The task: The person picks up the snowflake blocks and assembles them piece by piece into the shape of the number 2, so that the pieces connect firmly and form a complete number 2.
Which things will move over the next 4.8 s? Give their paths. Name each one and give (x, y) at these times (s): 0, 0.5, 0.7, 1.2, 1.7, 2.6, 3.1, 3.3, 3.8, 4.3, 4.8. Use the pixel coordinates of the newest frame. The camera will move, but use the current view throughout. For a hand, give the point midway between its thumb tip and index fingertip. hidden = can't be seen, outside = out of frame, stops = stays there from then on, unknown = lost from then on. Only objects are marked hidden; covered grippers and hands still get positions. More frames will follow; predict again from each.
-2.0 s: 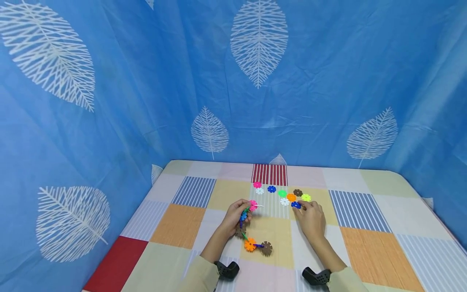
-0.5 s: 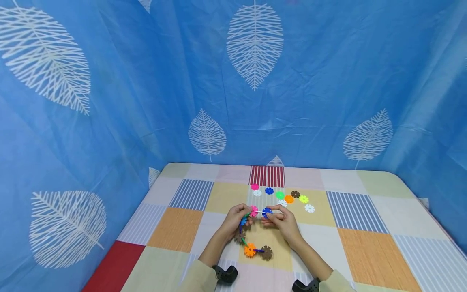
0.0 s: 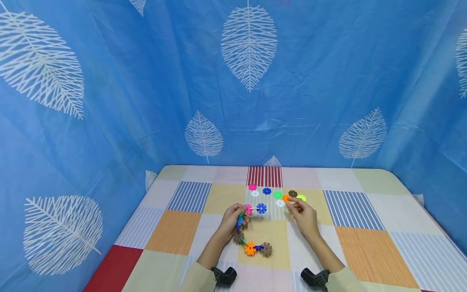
white snowflake block: (306, 207) (306, 207) (303, 209) (302, 208) (290, 206) (272, 210) stops
right hand: (289, 203) (312, 208) (310, 210) (308, 210) (291, 208) (276, 214) stops

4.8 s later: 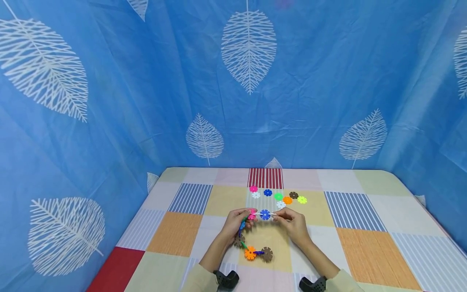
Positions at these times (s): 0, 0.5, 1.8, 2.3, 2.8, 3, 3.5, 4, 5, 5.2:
white snowflake block: (280, 204) (280, 204) (280, 205) (280, 208) (276, 208) (275, 210) (274, 212) stops
right hand: (276, 218) (274, 218) (282, 208) (282, 210) (278, 207) (278, 208) (276, 210) stops

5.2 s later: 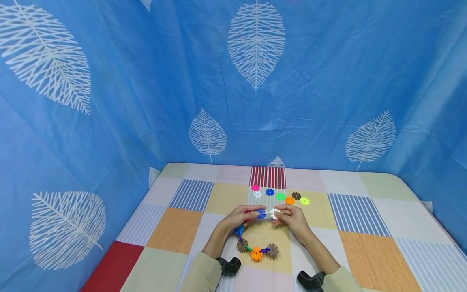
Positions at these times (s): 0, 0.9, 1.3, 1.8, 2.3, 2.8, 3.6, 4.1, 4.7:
multicolored chain of snowflake blocks: (244, 234) (245, 233) (245, 233) (242, 234) (233, 238) (231, 236) (238, 236) (250, 232) (250, 233)
blue snowflake block: (261, 213) (260, 213) (260, 214) (255, 215) (244, 219) (240, 217) (249, 215) (260, 213) (260, 214)
white snowflake block: (274, 213) (274, 212) (273, 213) (269, 213) (256, 212) (251, 208) (260, 207) (272, 205) (273, 208)
pink snowflake block: (255, 188) (255, 188) (255, 188) (255, 188) (255, 188) (255, 188) (275, 193) (293, 200) (288, 202)
white snowflake block: (258, 194) (258, 194) (258, 194) (258, 194) (258, 194) (256, 194) (278, 203) (292, 209) hidden
blue snowflake block: (270, 192) (270, 192) (270, 192) (270, 192) (270, 192) (267, 194) (287, 201) (301, 206) hidden
orange snowflake block: (290, 200) (290, 200) (290, 200) (290, 200) (290, 200) (290, 200) (307, 208) (325, 215) (324, 215)
yellow snowflake block: (304, 200) (304, 200) (304, 200) (304, 200) (304, 200) (304, 200) (308, 201) (317, 202) (316, 201)
brown snowflake block: (296, 195) (296, 195) (296, 195) (296, 195) (296, 195) (296, 195) (300, 195) (308, 194) (308, 194)
left hand: (264, 212) (263, 210) (263, 210) (257, 208) (254, 214) (249, 211) (259, 205) (272, 204) (272, 206)
right hand: (276, 212) (275, 211) (275, 211) (271, 211) (258, 210) (260, 190) (277, 198) (294, 202) (289, 204)

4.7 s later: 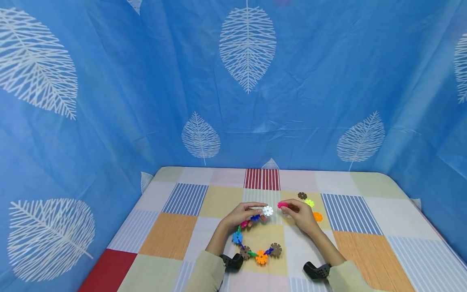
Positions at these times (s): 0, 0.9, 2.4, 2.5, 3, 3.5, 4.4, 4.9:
pink snowflake block: (282, 204) (277, 208) (275, 210) (273, 209) (274, 209) (273, 209) (274, 212) (273, 215)
white snowflake block: hidden hidden hidden hidden (289, 213) (282, 208) (280, 211) (279, 215)
right hand: (283, 206) (279, 211) (279, 210) (284, 208) (291, 214) (284, 207) (282, 209) (280, 211)

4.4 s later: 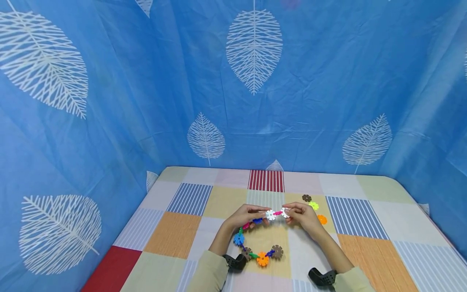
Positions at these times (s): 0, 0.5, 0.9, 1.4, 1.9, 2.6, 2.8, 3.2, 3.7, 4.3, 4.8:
multicolored chain of snowflake blocks: (247, 238) (247, 238) (251, 221) (251, 211) (260, 203) (273, 206) (274, 207) (275, 212) stops
blue snowflake block: (258, 221) (258, 222) (262, 205) (261, 208) (272, 207) (276, 214) stops
white snowflake block: (271, 215) (271, 217) (277, 207) (273, 217) (277, 224) (272, 231) (271, 231) (266, 227) (268, 225) stops
pink snowflake block: (278, 213) (278, 216) (284, 207) (279, 222) (281, 231) (270, 239) (268, 238) (261, 232) (264, 230) stops
white snowflake block: (285, 213) (284, 216) (289, 208) (284, 228) (284, 239) (268, 246) (265, 245) (255, 236) (259, 235) stops
left hand: (270, 213) (270, 214) (258, 200) (247, 195) (252, 190) (253, 186) (256, 188) (257, 186) (256, 188) (236, 199) (253, 217)
right hand: (287, 210) (285, 213) (292, 205) (282, 217) (272, 216) (272, 213) (274, 215) (279, 217) (281, 214) (298, 208) (326, 213)

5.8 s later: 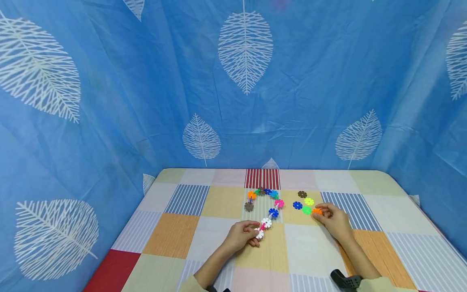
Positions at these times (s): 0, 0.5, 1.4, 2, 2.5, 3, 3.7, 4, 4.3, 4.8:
pink snowflake block: (263, 228) (262, 222) (262, 222) (262, 226) (263, 223) (264, 224) (262, 223) (259, 220) stops
white snowflake block: (260, 234) (259, 228) (259, 228) (258, 233) (261, 231) (260, 231) (258, 228) (255, 226) stops
green snowflake block: (307, 210) (307, 210) (307, 210) (307, 210) (307, 210) (306, 208) (306, 209) (283, 217) (273, 222) (271, 224)
orange snowflake block: (317, 212) (271, 222) (266, 227) (263, 231) (264, 228) (267, 229) (266, 227) (263, 225) stops
right hand: (316, 212) (275, 224) (269, 228) (267, 233) (267, 229) (305, 208) (307, 211) (285, 217) (273, 220) (272, 222)

